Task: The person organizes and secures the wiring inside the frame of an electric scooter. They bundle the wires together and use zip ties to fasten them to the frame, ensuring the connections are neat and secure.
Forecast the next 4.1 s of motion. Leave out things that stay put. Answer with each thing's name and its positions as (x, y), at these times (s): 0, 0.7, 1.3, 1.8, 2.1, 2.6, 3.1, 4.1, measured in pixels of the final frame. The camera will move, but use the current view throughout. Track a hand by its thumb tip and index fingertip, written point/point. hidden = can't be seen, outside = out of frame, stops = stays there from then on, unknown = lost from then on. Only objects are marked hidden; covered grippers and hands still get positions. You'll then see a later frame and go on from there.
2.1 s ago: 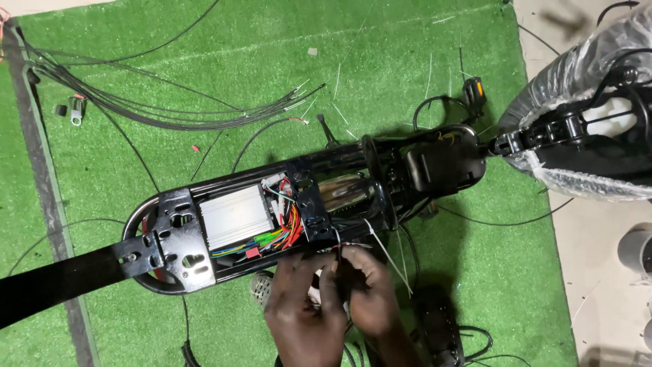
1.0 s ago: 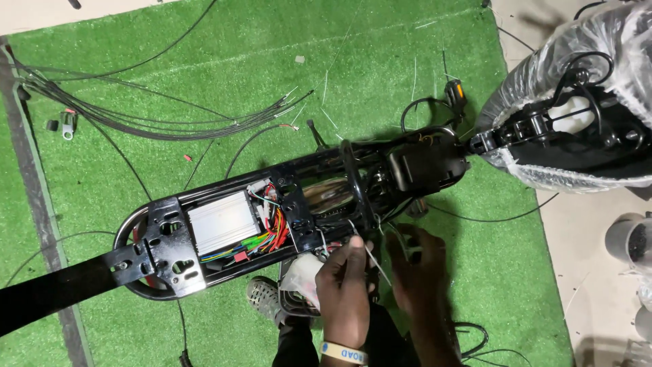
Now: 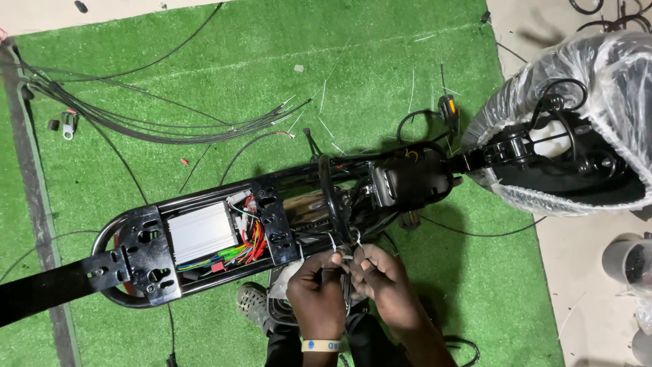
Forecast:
thin black cable with connector: (347, 260) (349, 229) (349, 232) (338, 225) (343, 230) (375, 227) (386, 273) (383, 288)
left hand: (335, 256)/(342, 255) (343, 242)/(332, 226) (327, 242)/(334, 229) (326, 247)/(347, 249) (329, 248)/(347, 250) (327, 247)/(347, 252) (327, 236)/(324, 241) (342, 226)/(355, 211)
right hand: (361, 261)/(356, 266) (357, 202)/(343, 224) (361, 209)/(354, 231) (328, 180)/(335, 185) (328, 183)/(342, 187) (379, 237)/(380, 240) (409, 273)/(411, 282) (407, 272)/(416, 285)

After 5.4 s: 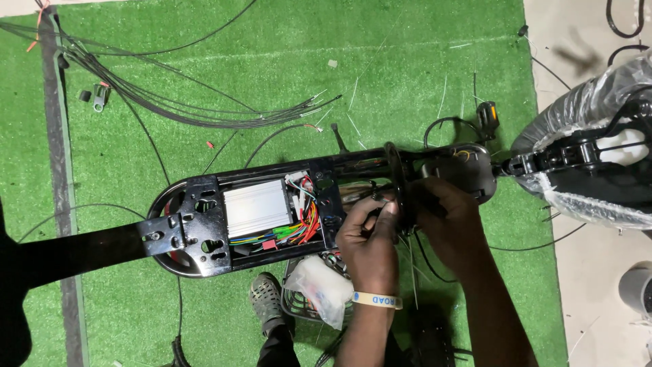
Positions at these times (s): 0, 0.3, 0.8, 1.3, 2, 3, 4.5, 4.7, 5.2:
thin black cable with connector: (399, 204) (389, 203) (366, 177) (354, 177) (364, 198) (356, 190) stops
left hand: (391, 207)/(389, 202) (385, 210)/(383, 204) (312, 205)/(302, 187) (296, 189)/(291, 192) (294, 180)/(294, 183) (294, 174)/(301, 172) (291, 176)/(300, 174) (291, 168)/(299, 163) (293, 178)/(298, 173)
right hand: (414, 214)/(407, 190) (408, 219)/(392, 195) (353, 179)/(346, 182) (332, 181)/(329, 181) (330, 185)/(340, 182) (310, 189)/(309, 185) (322, 189)/(313, 187) stops

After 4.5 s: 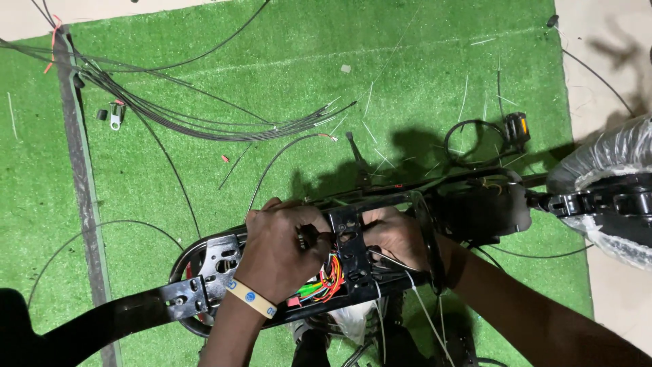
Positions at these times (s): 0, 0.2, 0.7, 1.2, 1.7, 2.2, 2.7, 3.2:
left hand: (318, 244)/(328, 243) (319, 240)/(327, 237) (320, 248)/(324, 239) (320, 243)/(334, 238) (323, 251)/(332, 240) (315, 252)/(327, 238) (322, 242)/(326, 237) (331, 253)/(328, 240)

